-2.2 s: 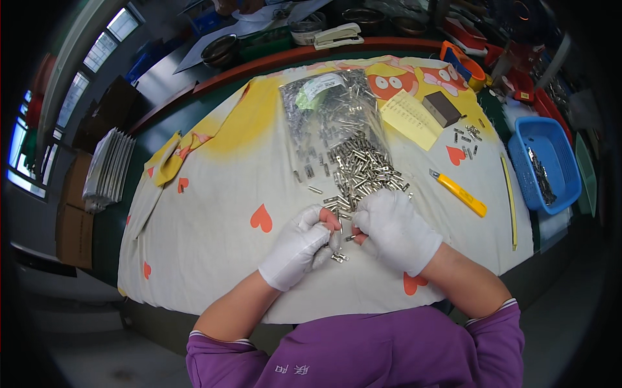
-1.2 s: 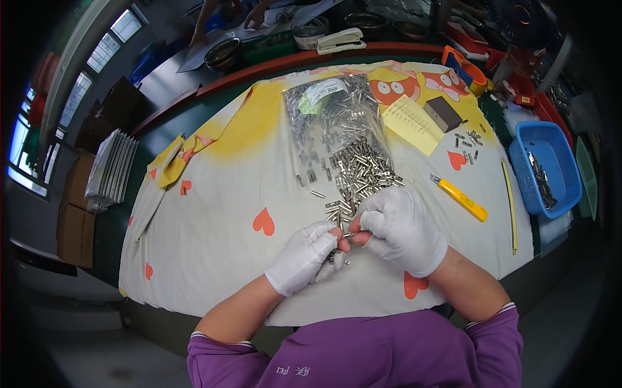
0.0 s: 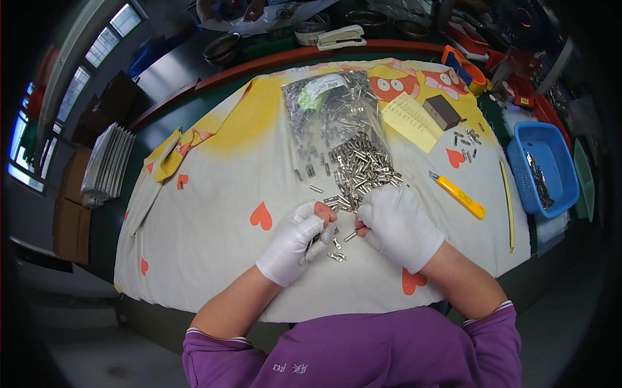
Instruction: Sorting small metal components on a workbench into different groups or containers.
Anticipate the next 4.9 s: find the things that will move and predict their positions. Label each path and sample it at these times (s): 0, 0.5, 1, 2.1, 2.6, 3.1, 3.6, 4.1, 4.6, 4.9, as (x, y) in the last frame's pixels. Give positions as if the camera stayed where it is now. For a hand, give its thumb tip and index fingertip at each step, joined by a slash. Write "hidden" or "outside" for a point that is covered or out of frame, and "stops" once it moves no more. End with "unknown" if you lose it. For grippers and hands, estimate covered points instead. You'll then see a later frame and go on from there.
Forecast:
handful of small metal components: (313, 241) (327, 236) (326, 255) (326, 253) (330, 252) (318, 239) (319, 242) (322, 243) (324, 246) (325, 248)
left hand: (326, 215)/(332, 220) (350, 237)/(344, 238) (338, 227)/(341, 241) (335, 223)/(343, 246) (337, 216)/(348, 241) (322, 210)/(339, 221) (325, 214)/(342, 220) (326, 209)/(346, 221) (343, 220)/(342, 231) (337, 227)/(341, 231)
right hand: (366, 228)/(371, 220) (356, 236)/(358, 229) (359, 234)/(361, 227) (356, 231)/(359, 229) (354, 231)/(357, 232) (364, 235)/(361, 224) (364, 233)/(367, 227) (365, 231)/(370, 225) (361, 231)/(367, 224) (359, 232)/(365, 224)

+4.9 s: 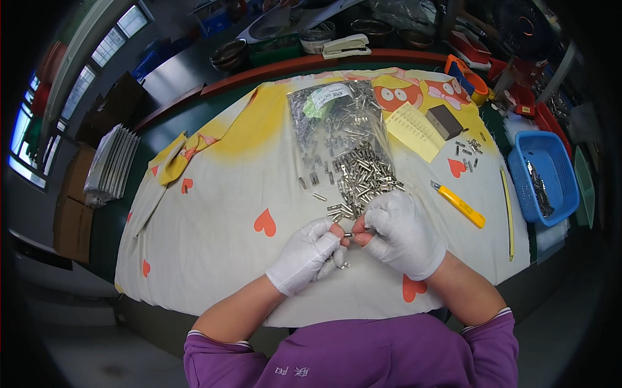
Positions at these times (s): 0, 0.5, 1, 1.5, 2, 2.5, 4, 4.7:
handful of small metal components: (327, 255) (329, 259) (319, 251) (303, 228) (306, 224) (307, 223) (322, 250) (306, 232)
left hand: (339, 235)/(343, 239) (337, 227)/(342, 249) (324, 216)/(333, 237) (297, 196)/(311, 217) (307, 195)/(321, 208) (313, 197)/(323, 204) (333, 219)/(340, 240) (305, 196)/(314, 217)
right hand: (360, 240)/(367, 232) (359, 241)/(365, 233) (358, 237)/(358, 228) (352, 233)/(346, 220) (354, 235)/(347, 225) (349, 225)/(350, 220) (356, 234)/(359, 225) (349, 243)/(349, 235)

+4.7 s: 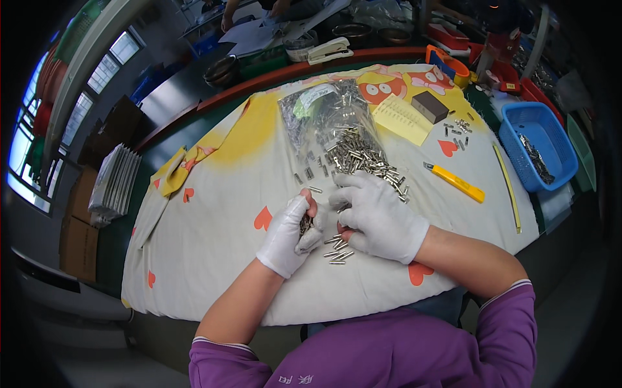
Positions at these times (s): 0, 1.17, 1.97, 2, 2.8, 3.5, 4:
handful of small metal components: (305, 225) hidden (325, 241) (326, 239) (311, 230) (319, 236) (325, 241)
small silver metal component: hidden hidden hidden hidden (343, 246) (344, 219) (342, 217)
left hand: (301, 190)/(312, 210) (334, 218)/(335, 224) (331, 210)/(337, 234) (331, 209)/(337, 235) (312, 197)/(323, 210) (335, 219)/(334, 222) (333, 213)/(337, 233)
right hand: (350, 233)/(349, 225) (359, 221)/(362, 210) (352, 225)/(356, 213) (351, 227)/(355, 214) (355, 242)/(356, 234) (359, 221)/(365, 211) (358, 222)/(361, 211)

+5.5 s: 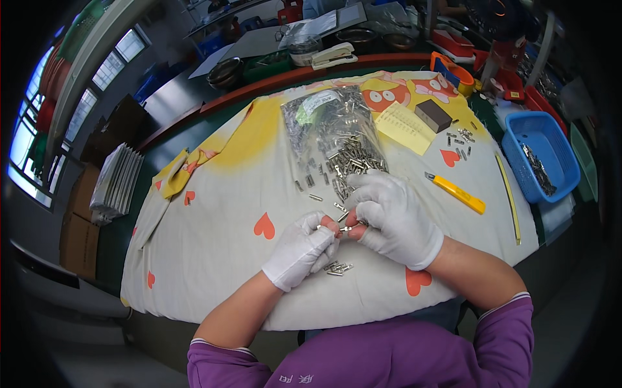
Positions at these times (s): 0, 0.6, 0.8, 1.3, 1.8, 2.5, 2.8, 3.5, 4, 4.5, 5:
handful of small metal components: hidden hidden (325, 250) (298, 228) (317, 226) hidden hidden (323, 251) (316, 243) (312, 236) (320, 232)
small silver metal component: hidden hidden hidden (329, 249) (345, 226) (344, 226) (344, 225) (342, 227) hidden hidden hidden
small silver metal component: hidden hidden hidden hidden hidden hidden hidden hidden hidden (346, 256) (346, 230)
left hand: (334, 227)/(334, 232) (336, 223)/(339, 239) (334, 219)/(339, 240) (299, 202)/(305, 212) (336, 222)/(332, 225) (332, 227)/(336, 234) (333, 225)/(338, 238) (333, 220)/(337, 240) (323, 215)/(331, 230) (316, 210)/(319, 221) (343, 234)/(338, 233)
right hand: (358, 234)/(364, 222) (357, 230)/(363, 221) (356, 231)/(362, 221) (342, 250)/(339, 240) (360, 224)/(362, 215) (356, 229)/(361, 218) (353, 232)/(361, 218) (355, 234)/(360, 219) (353, 238)/(358, 227) (358, 251)/(359, 242) (361, 229)/(363, 216)

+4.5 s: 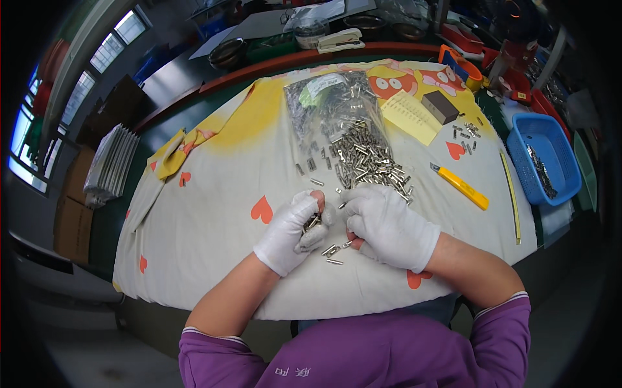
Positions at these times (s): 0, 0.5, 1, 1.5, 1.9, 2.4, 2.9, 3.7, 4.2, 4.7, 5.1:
handful of small metal components: (312, 222) (321, 218) (319, 219) (314, 211) (311, 214) (308, 217) hidden hidden hidden (326, 237) (305, 217)
small silver metal component: (346, 244) (348, 217) (347, 215) (377, 175) (468, 127) hidden hidden hidden hidden hidden hidden
small silver metal component: hidden hidden hidden hidden hidden (328, 249) (342, 226) (346, 214) (347, 214) (341, 219) hidden
left hand: (317, 196)/(320, 207) (344, 222)/(338, 220) (343, 221)/(336, 221) (335, 210)/(331, 213) (326, 200)/(328, 207) (311, 191)/(321, 199) (326, 200)/(329, 205) (338, 210)/(340, 225) (338, 210)/(341, 226) (335, 205)/(341, 225) (309, 190)/(319, 199)
right hand: (358, 240)/(360, 231) (363, 217)/(366, 204) (364, 221)/(366, 204) (391, 179)/(396, 171) (475, 134)/(476, 132) (348, 246)/(345, 238) (355, 228)/(358, 220) (360, 218)/(365, 210) (361, 215)/(365, 211) (354, 221)/(362, 215) (349, 246)/(349, 238)

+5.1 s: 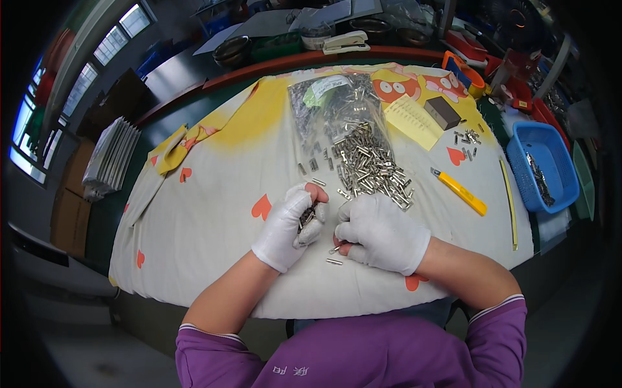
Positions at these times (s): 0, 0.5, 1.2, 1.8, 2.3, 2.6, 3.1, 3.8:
handful of small metal components: (306, 217) (321, 215) (325, 226) (328, 236) (313, 228) (312, 220) (318, 214) hidden
small silver metal component: (335, 249) (350, 213) (347, 212) (344, 217) hidden hidden hidden hidden
small silver metal component: (334, 262) (334, 262) (334, 262) (334, 262) (334, 262) (333, 262) (350, 216) (348, 214)
left hand: (311, 190)/(320, 200) (343, 215)/(338, 215) (340, 215)/(340, 226) (334, 207)/(342, 229) (325, 200)/(330, 209) (319, 194)/(328, 201) (342, 215)/(339, 217) (338, 202)/(339, 227)
right hand: (348, 247)/(349, 239) (362, 214)/(364, 207) (357, 215)/(360, 206) (355, 217)/(357, 210) (351, 234)/(355, 220) (345, 256)/(349, 250) (358, 223)/(364, 212) (362, 217)/(364, 209)

